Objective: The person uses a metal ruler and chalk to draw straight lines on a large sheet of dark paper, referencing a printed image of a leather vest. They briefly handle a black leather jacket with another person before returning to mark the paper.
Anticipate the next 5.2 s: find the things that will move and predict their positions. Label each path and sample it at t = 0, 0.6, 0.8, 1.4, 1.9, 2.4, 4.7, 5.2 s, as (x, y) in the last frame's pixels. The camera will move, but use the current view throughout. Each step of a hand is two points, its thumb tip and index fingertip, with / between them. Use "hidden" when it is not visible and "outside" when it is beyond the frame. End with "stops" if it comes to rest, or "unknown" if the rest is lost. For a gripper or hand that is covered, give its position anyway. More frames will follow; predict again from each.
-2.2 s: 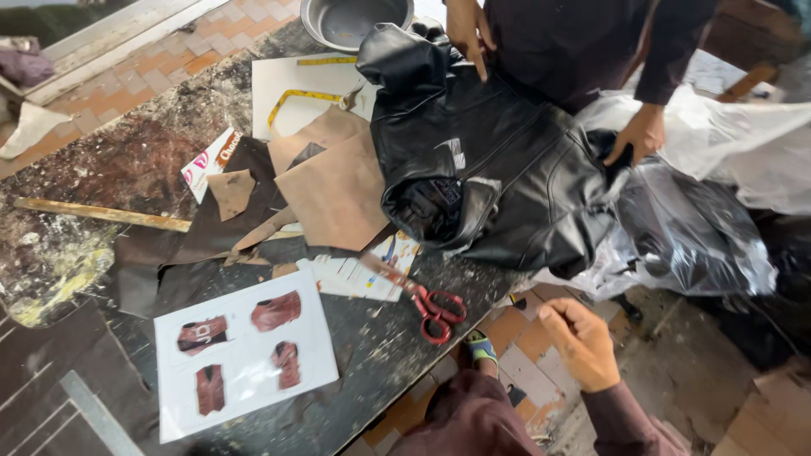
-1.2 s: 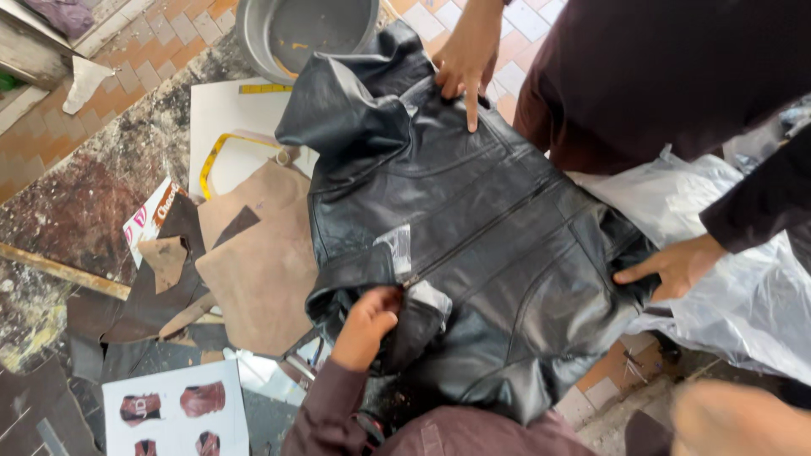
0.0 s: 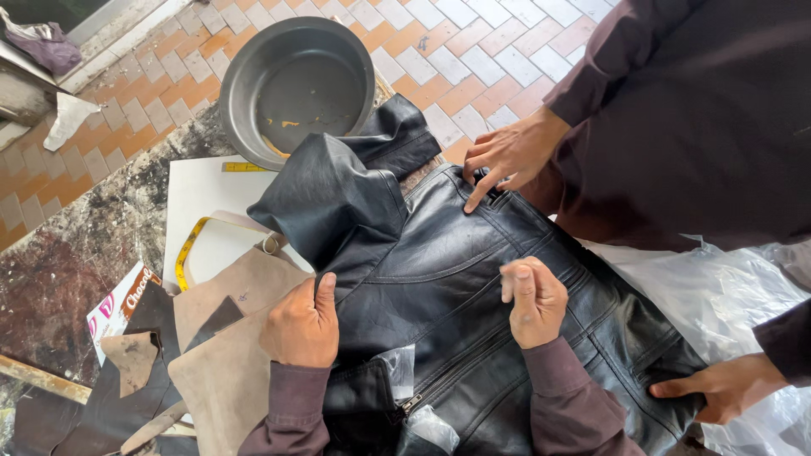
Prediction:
black leather jacket: (469, 323) (460, 334) (466, 350) (477, 337) (476, 338) (476, 340) hidden hidden
left hand: (331, 277)/(321, 298) (331, 276)/(321, 289) (326, 294)/(310, 284) (461, 231)/(451, 225) (463, 232)/(448, 221) (468, 234)/(446, 223) unknown
right hand: (521, 267)/(503, 273) (457, 267)/(479, 232) (455, 267)/(481, 232) (495, 265)/(512, 247) (492, 268)/(512, 249) (492, 269)/(511, 251) outside outside

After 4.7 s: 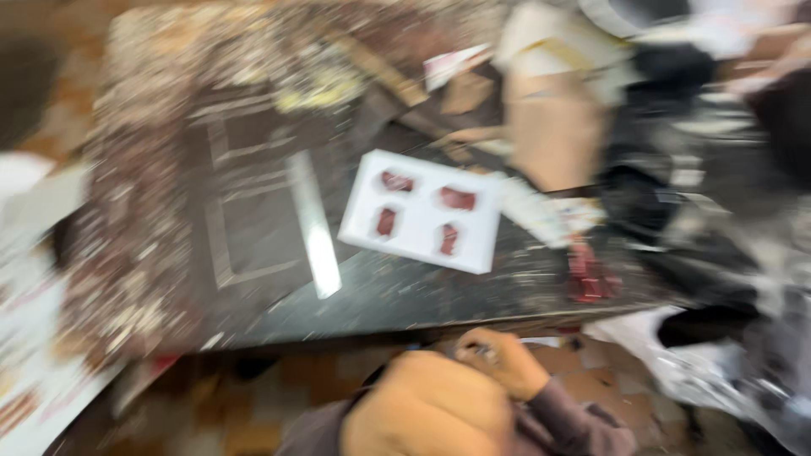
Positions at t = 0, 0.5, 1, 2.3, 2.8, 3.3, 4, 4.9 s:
metal ruler: (313, 224) (313, 224) (313, 224) (312, 223) (305, 221) (345, 207) (302, 200) (251, 191)
right hand: (464, 357)/(463, 350) (392, 329)/(396, 323) (355, 313)/(361, 307) (305, 286)/(335, 290) (308, 284)/(331, 291) (338, 265)/(345, 286) (312, 260)/(323, 277) (280, 170)/(284, 159)

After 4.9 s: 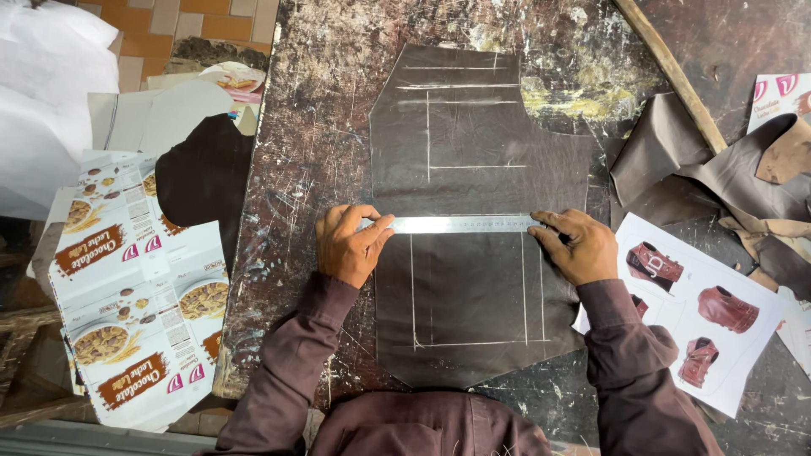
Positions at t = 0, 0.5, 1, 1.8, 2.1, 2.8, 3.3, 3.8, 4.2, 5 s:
metal ruler: (459, 224) (458, 229) (464, 232) (410, 237) (382, 239) (362, 235) (362, 233) (374, 241) (404, 249) (385, 249)
piece of tailor's chalk: hidden hidden hidden (462, 226) (410, 231) (437, 236) (404, 215) (493, 212) (445, 241) (455, 240)
right hand: (531, 231)/(535, 213) (533, 229)/(537, 215) (534, 231)/(538, 215) (465, 230)/(459, 216) (414, 236)/(407, 223) (442, 239)/(434, 228) (408, 217)/(402, 207) (499, 218)/(497, 202) (448, 243)/(445, 237) (468, 254)/(467, 243)

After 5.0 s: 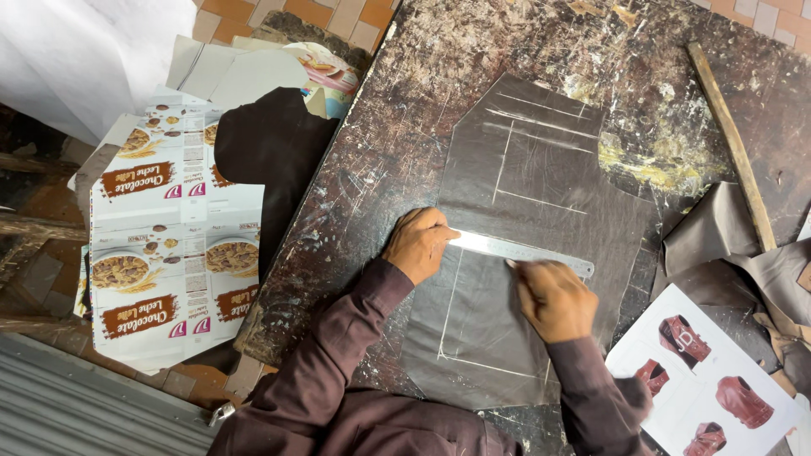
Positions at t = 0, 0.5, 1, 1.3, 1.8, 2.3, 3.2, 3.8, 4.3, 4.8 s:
metal ruler: (503, 248) (506, 255) (432, 197) (431, 202) (451, 254) (453, 253) (454, 252) (455, 253) (488, 175) (496, 160)
piece of tailor's chalk: (512, 263) hidden hidden hidden (521, 313) (510, 296) (481, 236) (472, 281) (510, 327) (511, 326)
left hand: (446, 241)/(456, 235) (446, 236)/(442, 224) (383, 250)/(372, 245) (387, 253)/(388, 237) (443, 307)/(429, 276) (442, 316)/(464, 233) (442, 314)/(462, 229) (442, 312)/(461, 225) (476, 228)/(497, 145) (484, 214)/(505, 130)
right hand: (521, 280)/(525, 269) (499, 289)/(493, 268) (484, 286)/(479, 257) (506, 293)/(505, 262) (512, 319)/(513, 295) (505, 302)/(505, 286) (480, 241)/(485, 231) (475, 287)/(473, 275) (513, 331)/(509, 327) (510, 335)/(515, 316)

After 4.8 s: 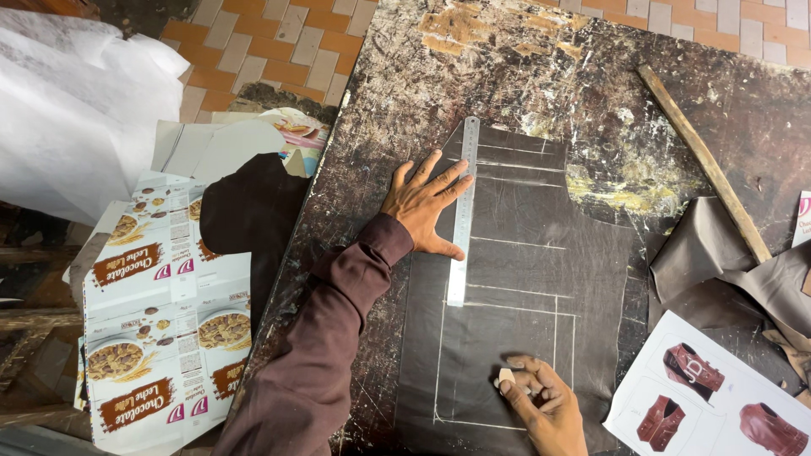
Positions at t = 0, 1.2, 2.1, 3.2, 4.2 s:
piece of tailor's chalk: (506, 377) (518, 366) (445, 225) (471, 141) (455, 219)
left hand: (460, 264)/(468, 178) (462, 262)/(471, 185) (548, 295)/(519, 241) (539, 284)/(493, 234) (543, 299)/(515, 247)
right hand: (506, 387)/(509, 365) (515, 368)/(516, 355) (460, 238)/(448, 224) (476, 144)/(467, 133) (467, 214)/(463, 201)

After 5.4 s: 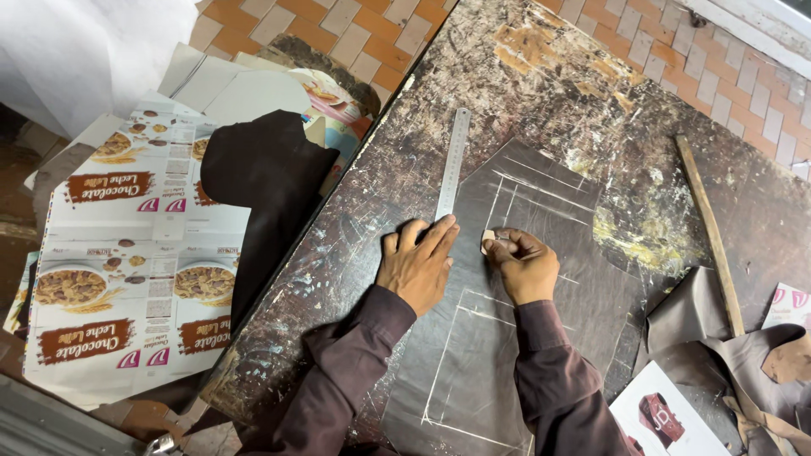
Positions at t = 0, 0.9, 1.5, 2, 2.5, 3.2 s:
piece of tailor's chalk: (488, 238) (534, 263) hidden hidden hidden hidden
left hand: (448, 264)/(454, 227) (445, 262)/(448, 225) (445, 259)/(438, 216) (444, 231)/(424, 211) (442, 223)/(425, 217) (437, 308)/(436, 300)
right hand: (490, 244)/(496, 234) (551, 252)/(551, 234) (502, 251)/(507, 217) (513, 228)/(516, 194) (664, 429)/(667, 430) outside

